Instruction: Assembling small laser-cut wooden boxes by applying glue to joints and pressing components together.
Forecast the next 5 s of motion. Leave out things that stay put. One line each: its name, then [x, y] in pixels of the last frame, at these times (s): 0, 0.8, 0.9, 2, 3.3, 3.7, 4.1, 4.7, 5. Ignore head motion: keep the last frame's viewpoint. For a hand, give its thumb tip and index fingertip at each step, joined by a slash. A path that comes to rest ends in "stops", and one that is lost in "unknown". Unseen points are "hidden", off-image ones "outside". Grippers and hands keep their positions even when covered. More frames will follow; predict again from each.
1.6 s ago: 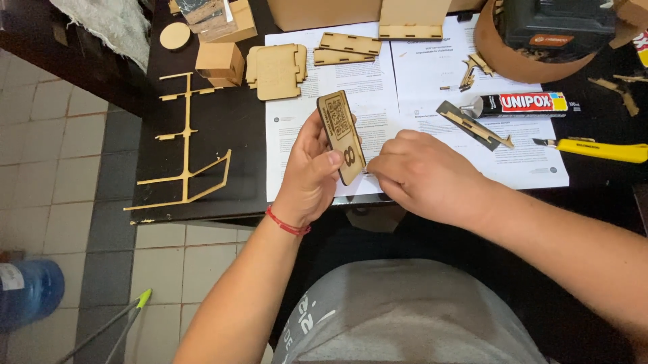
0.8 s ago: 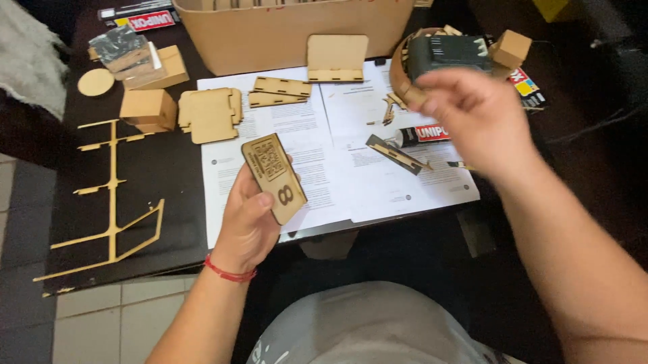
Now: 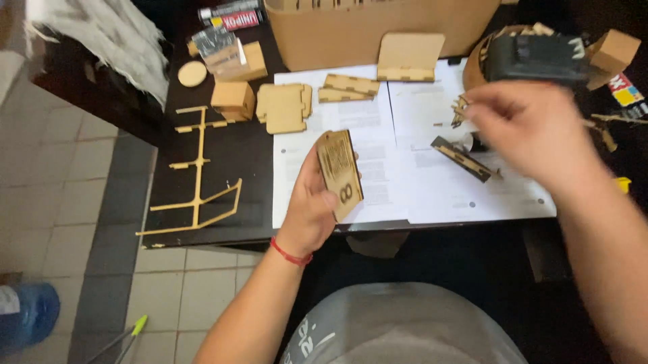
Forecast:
wooden stand engraved with 8 and QR code: [340, 174] [415, 272] [415, 282] [401, 302] [421, 284] [417, 291] [420, 283] [408, 245] [409, 236]
left hand: [342, 196]/[333, 137] [424, 309]/[399, 217] [426, 311]/[402, 227] [376, 288]/[384, 280] [400, 284]/[397, 269] [384, 291]/[386, 270] [403, 308]/[390, 256] [449, 337]/[406, 203] [448, 310]/[400, 170]
right hand: [469, 122]/[466, 109] [431, 360]/[412, 232] outside/[415, 246] outside/[400, 276] [444, 282]/[450, 264] [428, 281]/[430, 264] [439, 268]/[440, 256] [429, 235]/[433, 204] [417, 208]/[418, 193]

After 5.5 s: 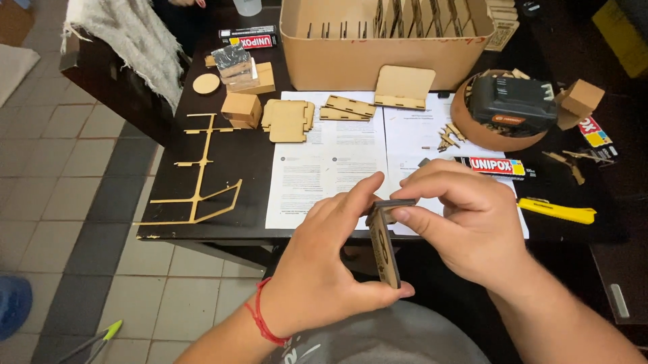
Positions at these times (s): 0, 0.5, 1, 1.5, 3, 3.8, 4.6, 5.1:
wooden stand engraved with 8 and QR code: [385, 241] [378, 212] [367, 200] [340, 180] [353, 184] stops
flat rounded wooden panel with tabs: [288, 121] [288, 121] [288, 121] [288, 121] [288, 121] [292, 116] [328, 116] [381, 258]
left hand: [410, 296]/[383, 177] [397, 265]/[373, 161] [365, 212]/[348, 136] [343, 187]/[330, 135] [320, 95]/[328, 95] [279, 141]/[301, 96] [307, 158]/[332, 72] [361, 273]/[384, 230]
right hand: [395, 211]/[396, 197] [385, 188]/[388, 178] [368, 162]/[372, 157] [394, 158]/[388, 146] [407, 235]/[398, 227] [397, 238]/[387, 230] [406, 231]/[397, 224] [379, 274]/[380, 281]

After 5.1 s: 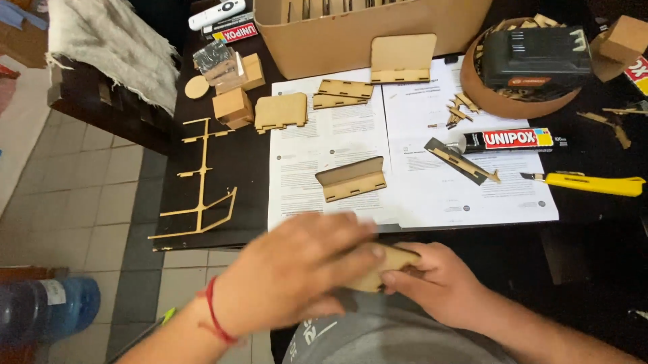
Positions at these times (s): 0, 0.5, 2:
wooden stand engraved with 8 and QR code: [351, 179] [360, 192] [345, 111]
flat rounded wooden panel with tabs: [380, 266] [417, 297] [416, 282]
left hand: [347, 295]/[375, 242] [330, 198]/[334, 196] [296, 82]/[304, 74]
right hand: [384, 276]/[388, 283] [429, 308]/[413, 286] [425, 288]/[417, 274]

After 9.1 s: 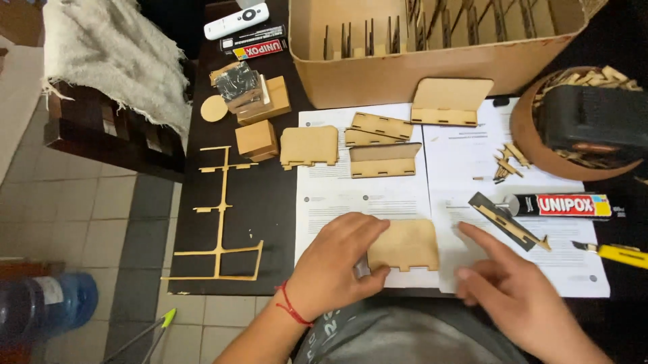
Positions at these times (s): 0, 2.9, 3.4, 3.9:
flat rounded wooden panel with tabs: [403, 245] hidden hidden [387, 249]
right hand: [462, 275]/[458, 227] [550, 45]/[546, 55] [545, 38]/[542, 41] [534, 32]/[533, 27]

